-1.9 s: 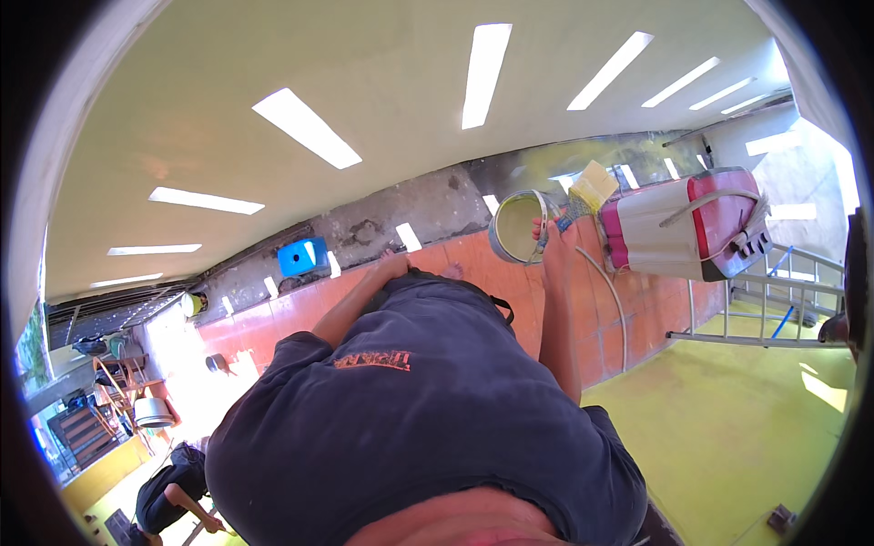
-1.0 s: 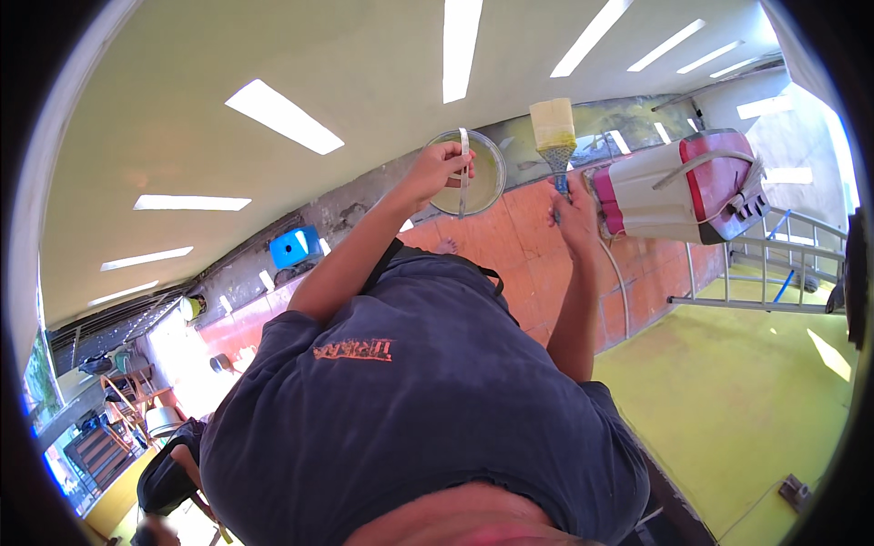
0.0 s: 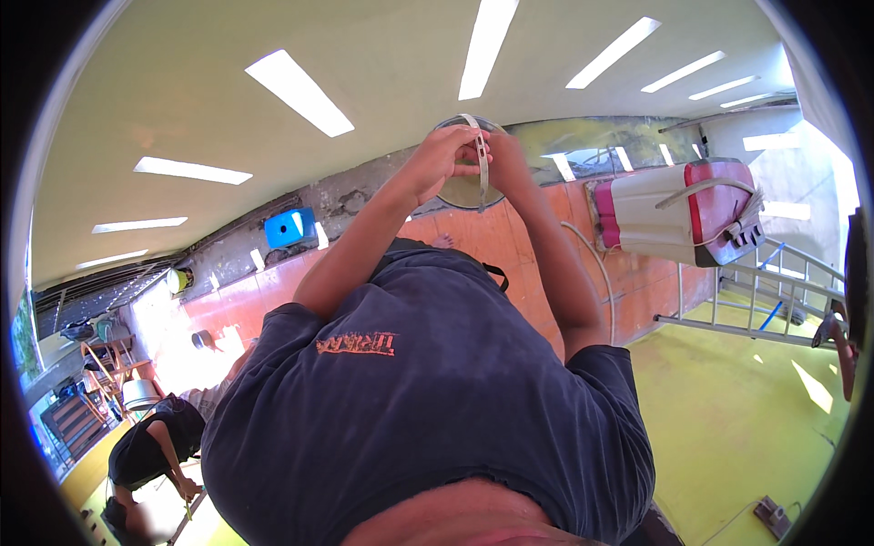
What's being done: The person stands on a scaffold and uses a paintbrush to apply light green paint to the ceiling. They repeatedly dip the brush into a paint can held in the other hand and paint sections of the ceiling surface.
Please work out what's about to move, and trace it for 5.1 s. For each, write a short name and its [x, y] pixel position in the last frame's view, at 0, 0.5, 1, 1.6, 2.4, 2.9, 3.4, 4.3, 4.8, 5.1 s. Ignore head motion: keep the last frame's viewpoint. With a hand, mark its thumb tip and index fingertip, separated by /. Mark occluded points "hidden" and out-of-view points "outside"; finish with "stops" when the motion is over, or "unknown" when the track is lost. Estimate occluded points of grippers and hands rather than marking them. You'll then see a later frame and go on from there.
small paint bucket with white handle: [470, 167] [471, 160] [454, 166] [417, 148] [352, 129] [336, 134] [341, 133] [335, 134] stops
wide paintbrush with blue handle: [494, 151] [491, 143] [475, 156] [450, 141] [479, 38] outside outside outside outside [417, 10]
left hand: [472, 130]/[488, 139] [470, 122]/[486, 131] [446, 134]/[461, 140] [410, 121]/[427, 129] [339, 105]/[355, 114] [322, 112]/[336, 116] [322, 111]/[338, 120] stops
right hand: [475, 151]/[476, 145] [481, 148]/[484, 142] [478, 154]/[481, 148] [457, 132]/[461, 132] [508, 64]/[507, 63] outside outside outside outside [439, 26]/[442, 27]

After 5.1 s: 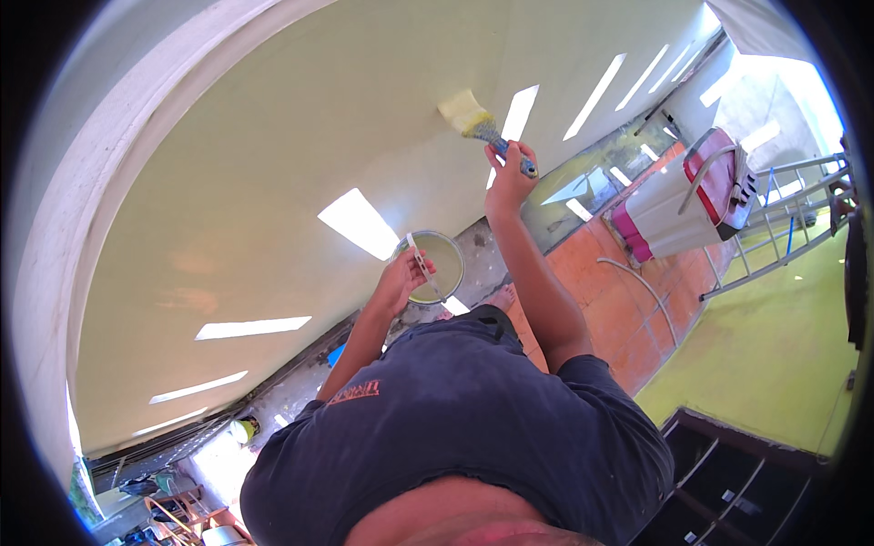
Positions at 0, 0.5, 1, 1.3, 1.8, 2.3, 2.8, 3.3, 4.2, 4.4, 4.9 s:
wide paintbrush with blue handle: [485, 130] [547, 2] [529, 6] [532, 3] [540, 40] [511, 134] [545, 31] [498, 109] [493, 57] [484, 36] [471, 122]
right hand: [514, 144]/[512, 143] [605, 42]/[598, 37] [575, 36]/[572, 33] [579, 41]/[573, 37] [582, 60]/[577, 58] [534, 141]/[533, 140] [590, 66]/[586, 57] [527, 117]/[522, 115] [537, 80]/[528, 77] [537, 72]/[528, 67] [502, 133]/[497, 132]

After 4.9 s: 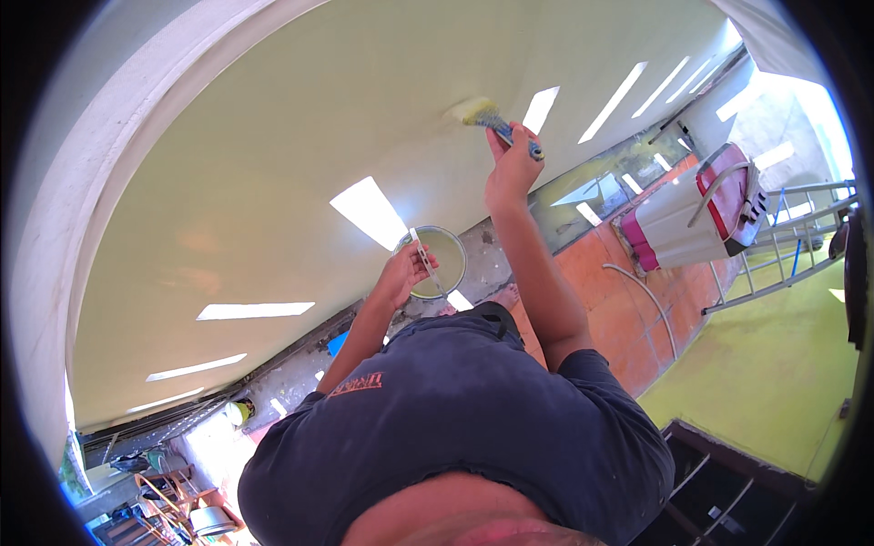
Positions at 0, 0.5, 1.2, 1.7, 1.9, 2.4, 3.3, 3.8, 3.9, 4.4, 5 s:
small paint bucket with white handle: [430, 261] [433, 262] [429, 266] [436, 243] [436, 236] [430, 239] [436, 232] [461, 223] [465, 221] [474, 217] [473, 222]
wide paintbrush with blue handle: [490, 119] [489, 100] [546, 61] [518, 180] [509, 188] [446, 204] [470, 195] [501, 201] [521, 191] [596, 41] [582, 15]
left hand: [413, 241]/[427, 248] [413, 244]/[427, 251] [411, 244]/[424, 252] [405, 213]/[431, 224] [404, 197]/[436, 211] [397, 194]/[439, 203] [402, 184]/[444, 194] [425, 182]/[457, 192] [429, 182]/[459, 191] [432, 195]/[457, 200] [432, 203]/[458, 206]
right hand: [521, 132]/[516, 131] [523, 128]/[517, 124] [593, 99]/[584, 92] [551, 190]/[547, 187] [544, 181]/[541, 180] [435, 223]/[435, 213] [463, 199]/[463, 193] [531, 187]/[528, 186] [555, 183]/[551, 181] [633, 67]/[627, 69] [620, 47]/[612, 48]

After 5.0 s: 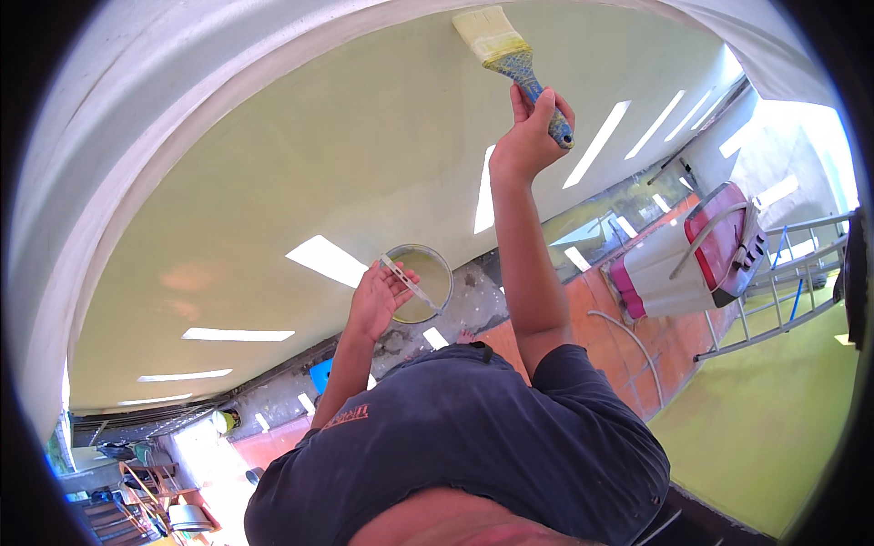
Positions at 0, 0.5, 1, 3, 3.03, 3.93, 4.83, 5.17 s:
small paint bucket with white handle: [414, 283] [402, 286] [393, 289] [378, 314] [377, 314] [352, 321] [371, 307] [390, 294]
wide paintbrush with blue handle: [513, 64] [517, 69] [515, 67] [526, 106] [534, 97] [513, 71] [524, 117] [539, 47]
left hand: [374, 263]/[401, 266] [365, 265]/[392, 270] [356, 265]/[385, 270] [344, 293]/[370, 298] [342, 294]/[368, 299] [320, 297]/[346, 302] [338, 283]/[364, 288] [353, 274]/[380, 280]
right hand: [557, 97]/[552, 98] [558, 97]/[554, 98] [552, 102]/[551, 105] [557, 137]/[560, 138] [559, 134]/[562, 136] [548, 102]/[552, 106] [554, 132]/[557, 133] [581, 84]/[582, 87]

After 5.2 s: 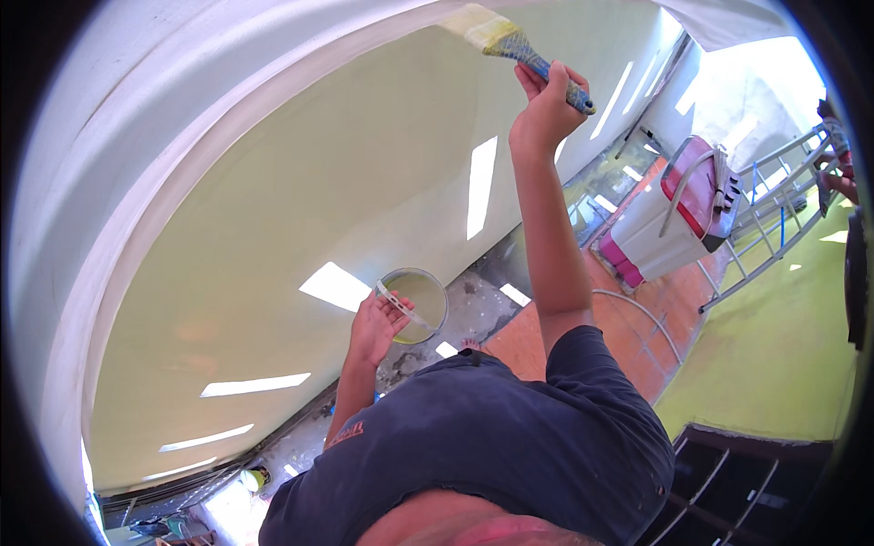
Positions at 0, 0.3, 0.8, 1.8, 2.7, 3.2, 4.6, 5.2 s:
small paint bucket with white handle: [410, 306] [419, 300] [416, 301] [425, 294] [421, 298] [411, 312] [375, 358] [408, 330]
wide paintbrush with blue handle: [512, 46] [491, 67] [488, 102] [501, 169] [474, 123] [464, 195] [444, 108] [484, 237]
left hand: [370, 293]/[396, 294] [378, 287]/[403, 290] [379, 285]/[404, 288] [388, 280]/[413, 283] [386, 284]/[410, 286] [375, 304]/[399, 306] [342, 345]/[365, 344] [372, 326]/[396, 322]
right hand: [554, 72]/[554, 76] [534, 82]/[533, 85] [522, 123]/[522, 127] [522, 166]/[523, 170] [509, 133]/[507, 134] [487, 199]/[485, 199] [485, 138]/[482, 129] [505, 233]/[503, 232]

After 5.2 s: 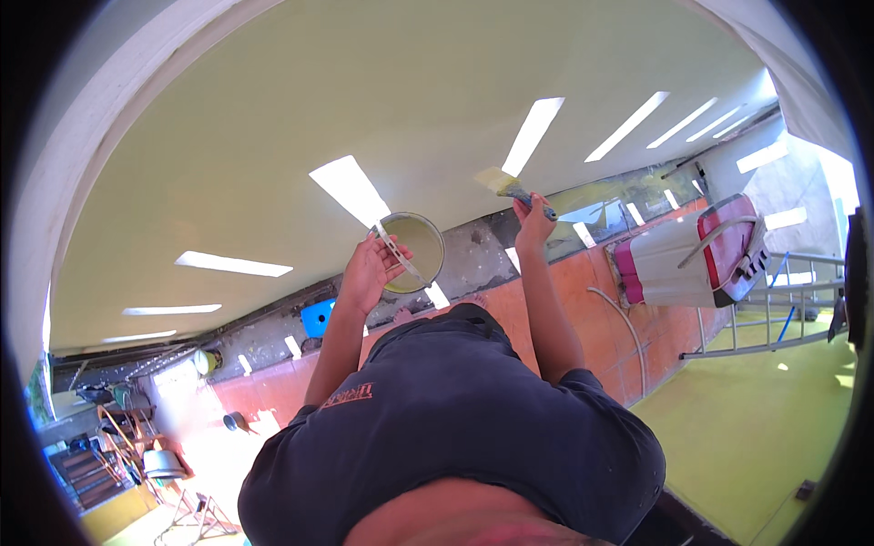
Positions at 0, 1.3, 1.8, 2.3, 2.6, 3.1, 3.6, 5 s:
small paint bucket with white handle: [406, 251] [476, 233] [486, 227] [502, 225] [509, 224] [510, 221] [509, 212] [436, 207]
wide paintbrush with blue handle: [513, 190] hidden [496, 196] [512, 202] [517, 207] [513, 207] [547, 194] [624, 53]
left hand: [370, 234]/[396, 239] [442, 199]/[473, 197] [452, 196]/[479, 197] [470, 193]/[492, 199] [482, 191]/[502, 199] [484, 187]/[504, 194] [480, 172]/[503, 184] [406, 180]/[427, 192]
right hand: [537, 194]/[535, 192] [463, 229]/[457, 222] [493, 202]/[492, 199] [512, 201]/[511, 200] [515, 205]/[513, 202] [510, 207]/[509, 204] [571, 188]/[566, 188] [656, 74]/[654, 81]

